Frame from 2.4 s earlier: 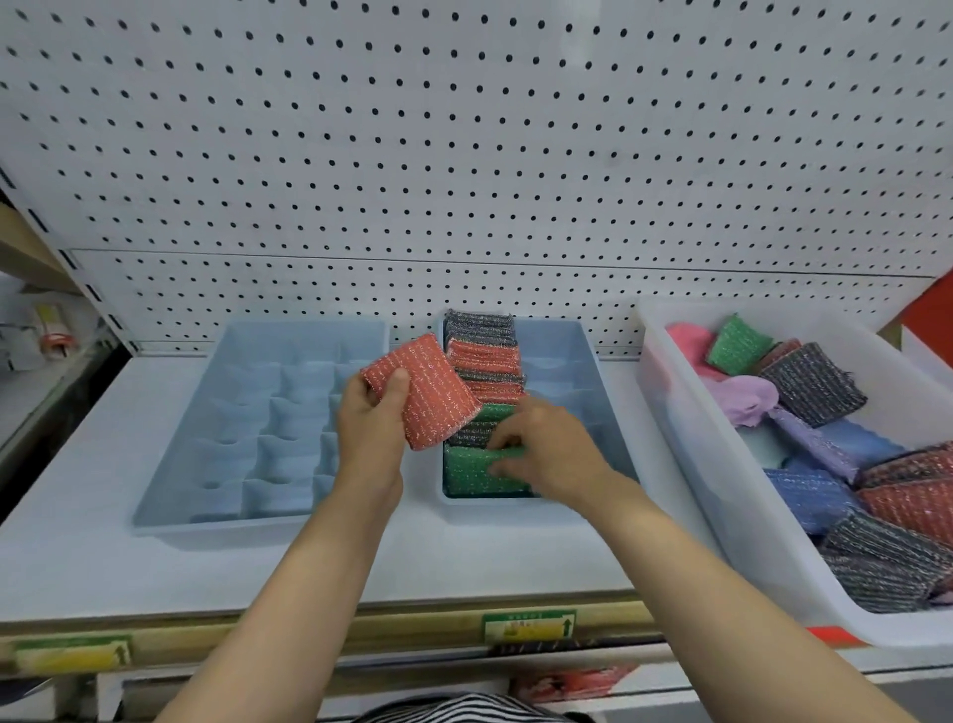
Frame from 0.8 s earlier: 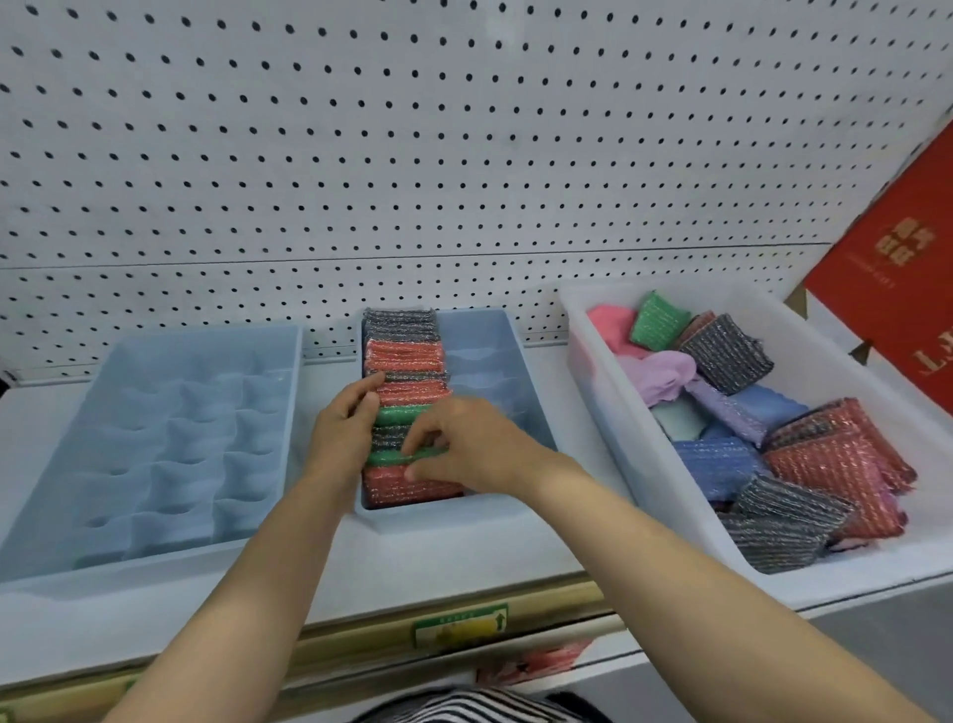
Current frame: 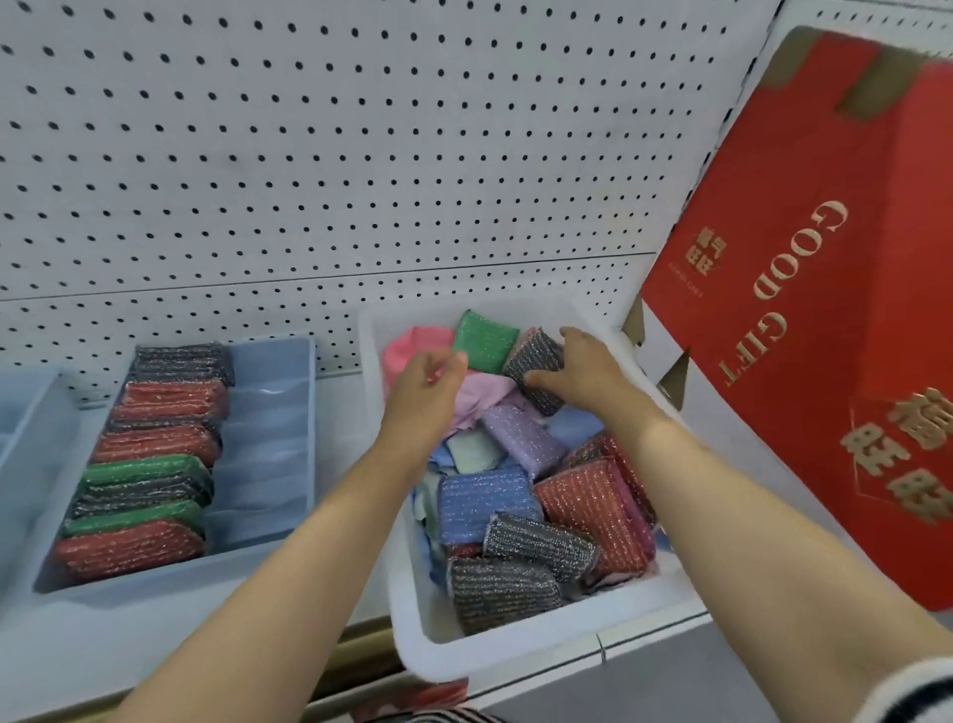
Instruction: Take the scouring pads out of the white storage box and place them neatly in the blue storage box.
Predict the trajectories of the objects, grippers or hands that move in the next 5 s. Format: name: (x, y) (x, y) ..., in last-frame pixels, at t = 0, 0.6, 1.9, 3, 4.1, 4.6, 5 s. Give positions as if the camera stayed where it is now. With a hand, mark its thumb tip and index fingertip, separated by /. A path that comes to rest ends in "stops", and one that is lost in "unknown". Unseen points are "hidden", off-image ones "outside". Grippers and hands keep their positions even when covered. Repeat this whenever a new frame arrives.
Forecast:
gray scouring pad: (539, 365) (506, 327) (80, 565) (119, 565) stops
red scouring pad: (520, 344) (456, 329) outside (275, 320) hidden (258, 350) (258, 350)
gray scouring pad: hidden hidden outside (158, 362) (201, 355) (263, 340) (263, 372)
gray scouring pad: hidden hidden hidden hidden (124, 352) (166, 368) (163, 370)
left hand: (462, 350)/(463, 356) (466, 331)/(458, 336) outside (126, 354)/(139, 348) (150, 338)/(171, 340) (148, 359)/(162, 356) (147, 360)/(161, 357)
right hand: (525, 379)/(565, 334) (492, 327)/(513, 304) (96, 553)/(91, 532) (283, 328)/(287, 316) (202, 348)/(215, 351) (274, 337)/(279, 324) (272, 364)/(265, 350)

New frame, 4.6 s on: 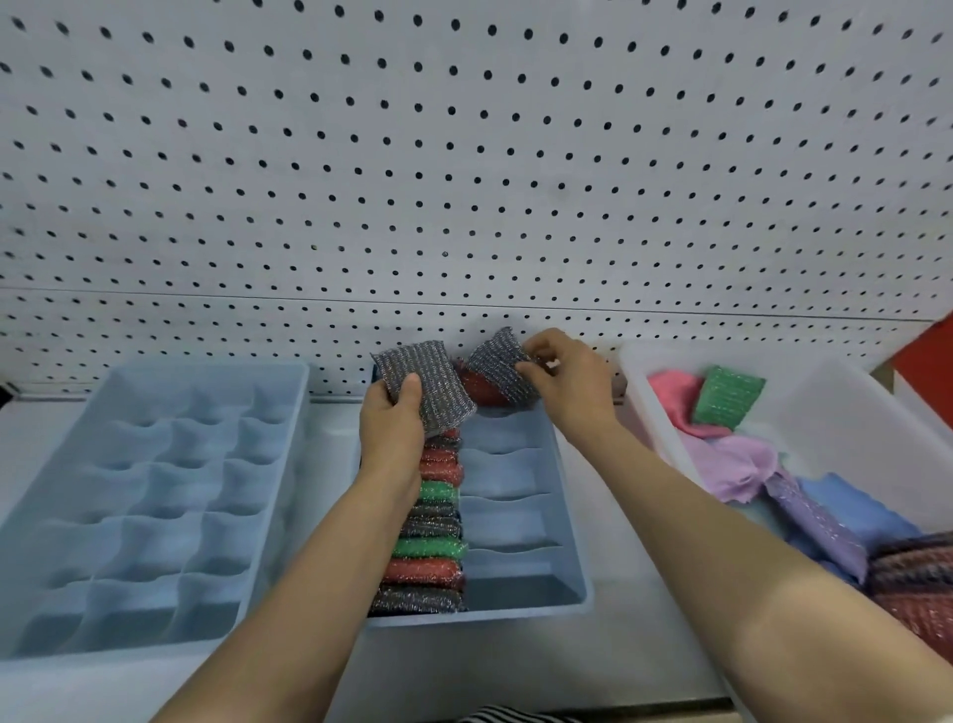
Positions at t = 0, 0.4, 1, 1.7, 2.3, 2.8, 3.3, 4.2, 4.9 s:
gray scouring pad: (503, 365) (486, 394) (483, 385) stops
gray scouring pad: (426, 386) (425, 389) (497, 370) (477, 400) (493, 402) (493, 402) (493, 402) hidden hidden
red scouring pad: (923, 619) (923, 619) (923, 619) (923, 619) (923, 619) (923, 619) outside (671, 350) (482, 383)
pink scouring pad: hidden hidden hidden hidden hidden hidden outside (594, 380) (394, 370)
gray scouring pad: hidden hidden hidden hidden hidden hidden hidden (515, 354) (344, 361)
left hand: (410, 375)/(416, 371) (412, 376)/(417, 372) (458, 412)/(436, 373) (453, 412)/(431, 371) (462, 409)/(431, 372) (849, 474)/(812, 447) (913, 509)/(859, 495) (580, 369)/(543, 364) (394, 362)/(388, 372)
right hand: (518, 365)/(524, 353) (499, 388)/(492, 373) (517, 371)/(525, 356) (504, 391)/(495, 382) (521, 349)/(527, 335) (896, 520)/(877, 487) outside/(896, 571) (668, 338)/(662, 343) (501, 367)/(492, 355)

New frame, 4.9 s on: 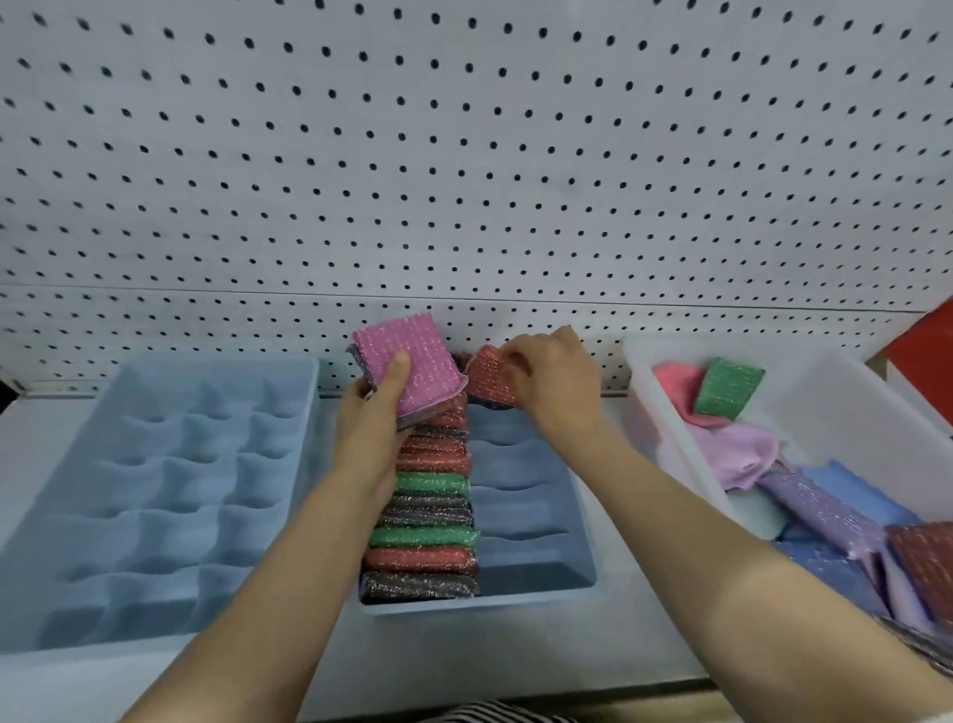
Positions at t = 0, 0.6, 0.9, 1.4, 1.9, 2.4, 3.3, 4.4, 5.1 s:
red scouring pad: (493, 376) (503, 418) stops
pink scouring pad: (410, 362) (431, 363) (480, 360) (499, 411) stops
gray scouring pad: (357, 355) (380, 354) (415, 363) (415, 388) (439, 384) (503, 393) (490, 439) hidden hidden
red scouring pad: hidden hidden hidden (459, 398) (475, 431) (410, 384) (459, 373) (499, 440) (505, 433)
gray scouring pad: hidden hidden hidden hidden hidden hidden (403, 366) (410, 409) (521, 423)
left hand: (408, 355)/(399, 366) (433, 353)/(414, 360) (441, 364)/(436, 362) (407, 377)/(410, 378) (436, 369)/(432, 363) (397, 376)/(401, 373) (428, 370)/(416, 358) (393, 401)/(390, 399) (458, 451)/(439, 408)
right hand: (510, 359)/(501, 348) (478, 335)/(484, 346) (495, 353)/(499, 352) (504, 403)/(506, 388) (453, 372)/(466, 386) (521, 388)/(525, 374) (478, 379)/(480, 376) (520, 430)/(505, 409) (532, 413)/(544, 393)

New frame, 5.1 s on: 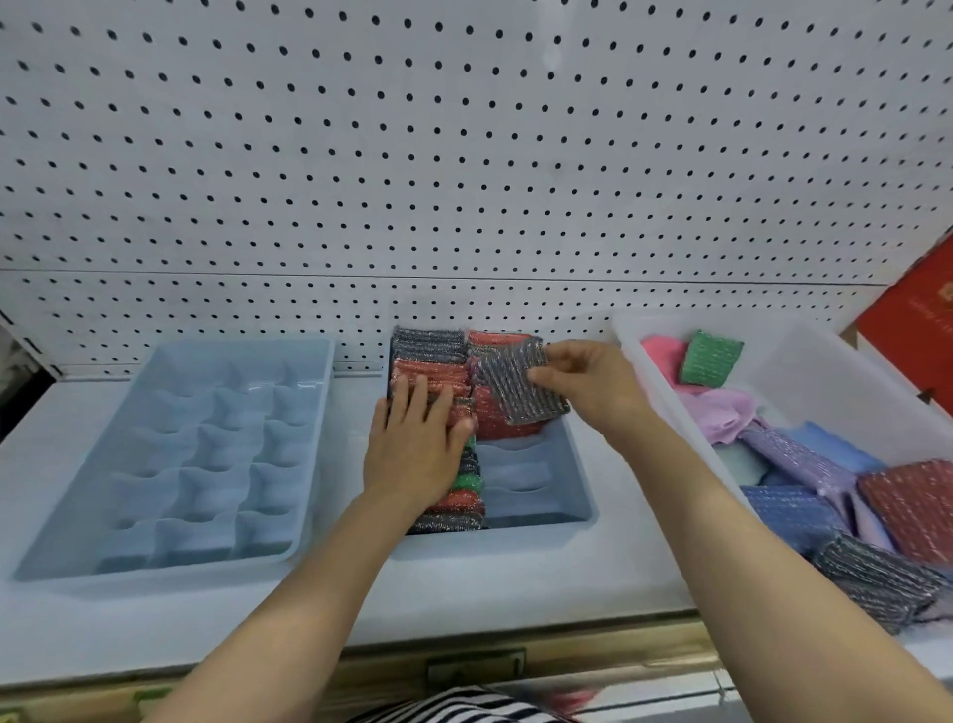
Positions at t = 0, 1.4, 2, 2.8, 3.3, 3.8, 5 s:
gray scouring pad: (520, 382) (516, 421) stops
gray scouring pad: (882, 566) (882, 566) (842, 412) (900, 339) (755, 326) (566, 299) (490, 428)
gray scouring pad: (879, 602) (879, 602) (942, 471) outside (863, 400) (594, 363) (440, 364)
lavender scouring pad: (797, 459) (797, 459) (821, 466) (843, 358) (695, 328) (492, 309) (398, 339)
blue scouring pad: (794, 516) (794, 516) (794, 516) (802, 435) (678, 353) (475, 316) (380, 351)
red scouring pad: hidden (709, 547) (709, 547) (706, 483) (646, 417) hidden hidden
left hand: (464, 410)/(445, 376) (791, 387)/(770, 385) (825, 448)/(781, 462) (822, 423)/(771, 421) (733, 341)/(698, 345) (548, 322)/(530, 315) (443, 357)/(428, 358)
right hand: (529, 373)/(539, 356) (858, 557)/(812, 494) (871, 421)/(866, 428) (902, 357)/(889, 366) (742, 336)/(728, 344) (561, 317)/(562, 324) (496, 427)/(500, 411)

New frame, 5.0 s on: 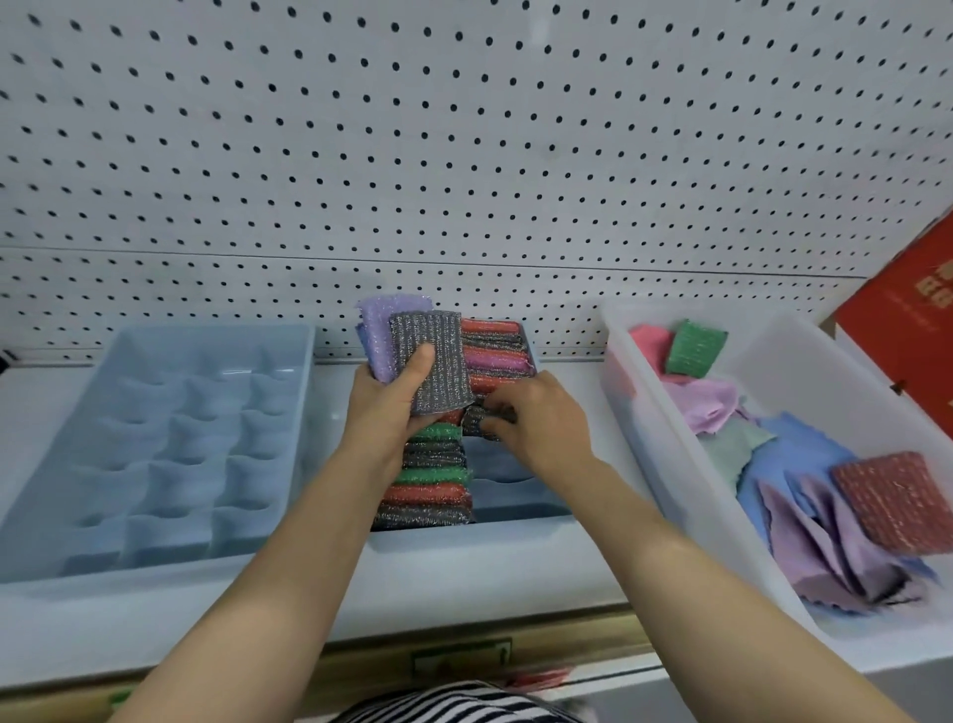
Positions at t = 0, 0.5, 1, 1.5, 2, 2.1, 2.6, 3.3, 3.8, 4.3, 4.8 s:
gray scouring pad: (432, 361) (469, 367) (507, 424) (491, 421) stops
lavender scouring pad: (384, 328) (422, 329) (411, 349) (439, 359) (523, 379) (521, 413) (502, 451) (486, 438) stops
blue scouring pad: (365, 340) (393, 330) (421, 403) (446, 416) (413, 366) (405, 359) (431, 371) (524, 417) (494, 464) (482, 451) (482, 451)
red scouring pad: hidden hidden (456, 410) (474, 429) (459, 413) (461, 414) (472, 422) (417, 368) (423, 369) (495, 384) (521, 468)
left hand: (432, 347)/(414, 347) (462, 349)/(447, 342) (413, 363)/(413, 362) (438, 372)/(438, 363) (408, 368)/(413, 358) (398, 363)/(402, 353) (422, 371)/(423, 357) (393, 375)/(401, 374) (396, 373)/(403, 373) (459, 389)/(457, 376) (453, 416)/(448, 379)
right hand: (484, 418)/(488, 402) (475, 367)/(482, 369) (517, 426)/(522, 407) (494, 360)/(501, 371) (540, 394)/(550, 384) (541, 423)/(551, 410) (520, 443)/(513, 421) (541, 419)/(551, 404) (528, 465)/(506, 453) (516, 394)/(518, 392) (533, 466)/(529, 445)

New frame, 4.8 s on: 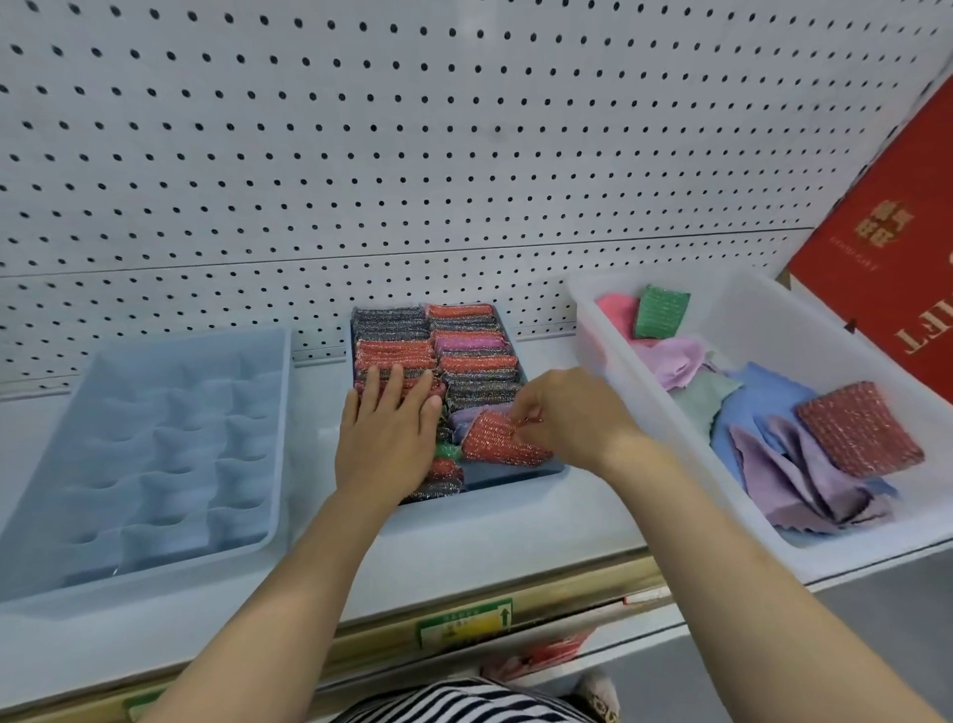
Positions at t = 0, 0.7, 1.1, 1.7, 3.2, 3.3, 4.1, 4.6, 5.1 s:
red scouring pad: (503, 438) (499, 435) (501, 440) (489, 458) (492, 449) stops
red scouring pad: (858, 429) (858, 429) (858, 429) (858, 429) (857, 382) (855, 337) (665, 287) (449, 319) (428, 389)
green scouring pad: (660, 312) (660, 312) (660, 312) (660, 312) (660, 312) (660, 312) (676, 272) (528, 422) (507, 465)
left hand: (432, 395)/(425, 362) (433, 397)/(424, 362) (434, 397)/(423, 363) (434, 399)/(423, 363) (762, 334)/(728, 339) (790, 319)/(742, 322) (599, 293)/(565, 293) (400, 322)/(392, 326) (408, 373)/(397, 371)
right hand: (513, 433)/(507, 414) (510, 416)/(492, 412) (505, 434)/(497, 416) (503, 430)/(483, 437) (824, 360)/(813, 351) (813, 319)/(814, 306) (687, 274)/(688, 264) (534, 421)/(536, 399) (485, 429)/(487, 416)

